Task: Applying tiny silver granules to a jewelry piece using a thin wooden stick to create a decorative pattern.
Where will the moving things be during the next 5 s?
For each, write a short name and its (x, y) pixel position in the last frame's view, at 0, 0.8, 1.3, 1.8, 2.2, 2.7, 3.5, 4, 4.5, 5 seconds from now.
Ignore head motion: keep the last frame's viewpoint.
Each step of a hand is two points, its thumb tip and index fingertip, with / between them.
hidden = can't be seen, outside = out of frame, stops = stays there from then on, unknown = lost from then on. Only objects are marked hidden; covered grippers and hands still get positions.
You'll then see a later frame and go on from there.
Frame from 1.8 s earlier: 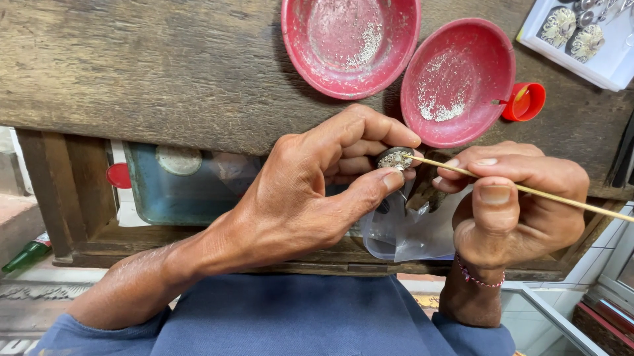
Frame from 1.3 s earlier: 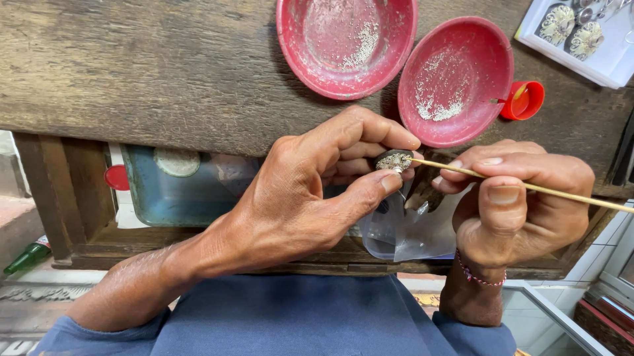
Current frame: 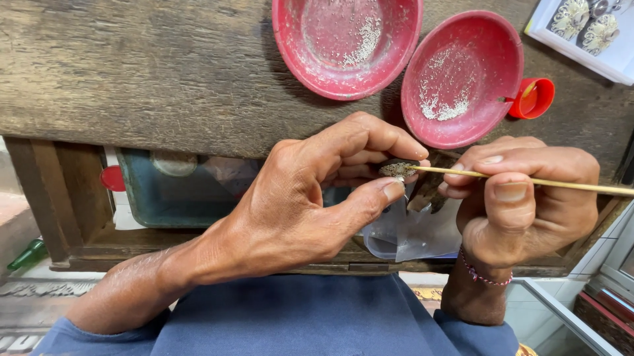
thin wooden stick: (523, 180) (529, 189) (529, 200) (529, 201) (529, 201) (528, 201) (527, 200) (528, 201) (526, 197) (524, 197)
right hand: (511, 172)/(499, 161) (510, 181)/(499, 168) (510, 186)/(486, 172) (505, 186)/(491, 173) (508, 188)/(495, 173) (510, 187)/(491, 172) stops

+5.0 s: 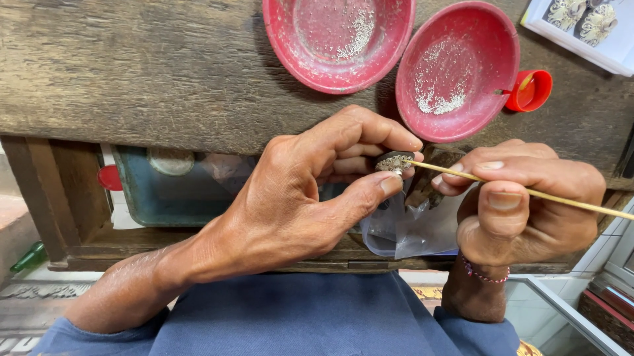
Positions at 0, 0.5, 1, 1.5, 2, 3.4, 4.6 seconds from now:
thin wooden stick: (522, 190) (522, 190) (521, 191) (528, 192) (540, 193) (535, 195) (532, 193)
right hand: (505, 176)/(484, 166) (503, 176)/(483, 165) (506, 179)/(483, 167) (519, 184)/(482, 177) (517, 181)/(497, 165) (509, 182)/(486, 166) (509, 177)/(489, 166)

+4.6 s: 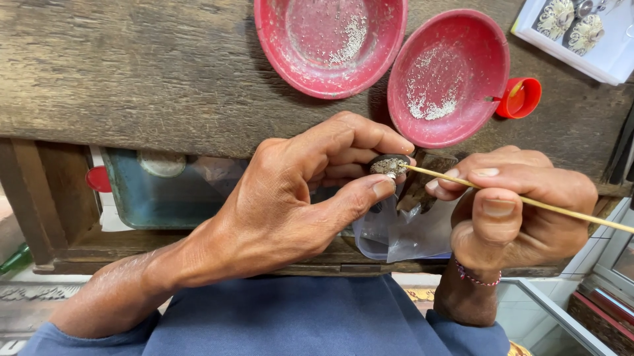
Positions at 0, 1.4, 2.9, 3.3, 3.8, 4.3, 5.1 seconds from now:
thin wooden stick: (520, 199) (518, 197) (515, 197) (515, 200) (524, 204) (535, 208) (584, 203)
dark oval jewelry piece with silver filigree: (389, 165) (389, 166) (389, 165) (390, 165) (393, 166) (394, 174) (400, 175)
left hand: (390, 183)/(406, 150) (389, 184)/(406, 152) (390, 185)/(407, 149) (391, 184)/(406, 151) (396, 186)/(408, 150) (396, 190)/(405, 161) (400, 196)/(408, 160)
right hand: (498, 182)/(479, 171) (500, 183)/(477, 171) (497, 181)/(476, 172) (500, 185)/(476, 172) (512, 190)/(482, 177) (522, 195)/(502, 181) (561, 181)/(535, 162)

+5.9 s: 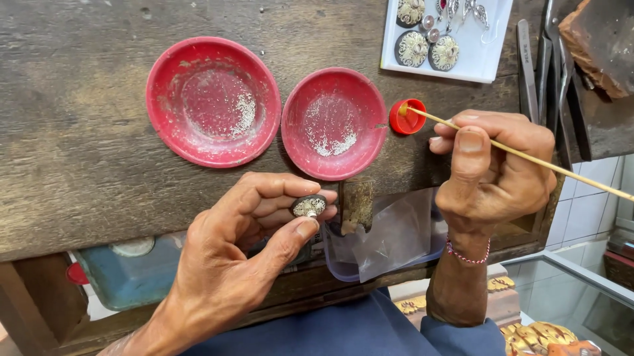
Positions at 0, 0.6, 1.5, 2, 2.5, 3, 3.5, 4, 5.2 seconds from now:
thin wooden stick: (518, 153) (515, 151) (427, 222) (420, 229) (413, 230) (407, 235) (411, 241) (412, 245) (455, 177)
dark oval jewelry piece with silver filigree: (309, 206) (311, 208) (296, 208) (292, 210) (291, 209) (292, 208) (291, 207) (290, 207) (302, 201)
left hand: (312, 226)/(314, 194) (313, 229)/(316, 194) (305, 224)/(298, 194) (299, 224)/(295, 194) (300, 224)/(293, 193) (301, 223)/(295, 193) (300, 221)/(295, 193) (299, 221)/(293, 192) (309, 221)/(303, 188)
right hand: (478, 127)/(476, 124) (473, 124)/(471, 123) (406, 214)/(409, 197) (387, 217)/(382, 199) (379, 218)/(381, 203) (378, 222)/(381, 209) (374, 222)/(371, 210) (373, 226)/(372, 214) (422, 157)/(419, 149)

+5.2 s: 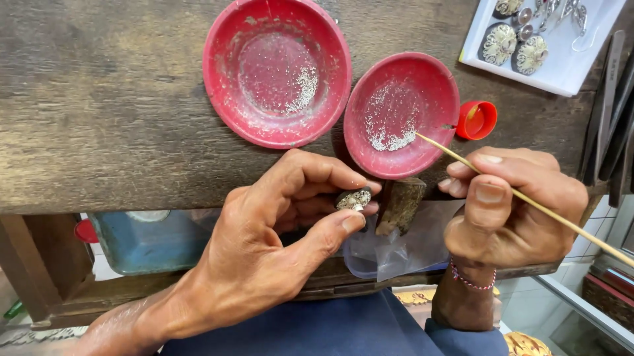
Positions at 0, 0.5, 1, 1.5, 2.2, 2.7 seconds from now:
thin wooden stick: (525, 199) (516, 191) (511, 187) (512, 176) (514, 170) (511, 170)
right hand: (492, 171)/(483, 160) (485, 166)/(478, 160) (478, 163)/(474, 161) (490, 152)/(487, 154) (498, 151)/(498, 152) (492, 149)/(489, 152)

